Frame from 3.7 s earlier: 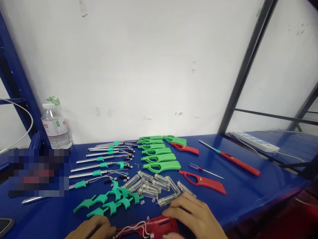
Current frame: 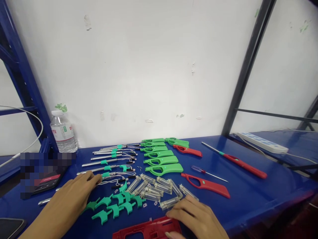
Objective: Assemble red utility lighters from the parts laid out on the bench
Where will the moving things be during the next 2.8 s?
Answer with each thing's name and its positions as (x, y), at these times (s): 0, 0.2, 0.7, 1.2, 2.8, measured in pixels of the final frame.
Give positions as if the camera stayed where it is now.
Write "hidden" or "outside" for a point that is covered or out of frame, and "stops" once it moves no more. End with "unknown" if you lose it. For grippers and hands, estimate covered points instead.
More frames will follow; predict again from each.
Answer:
metal nozzle tube with green collar and wires: hidden (100, 180) (108, 171) (113, 170) (117, 170)

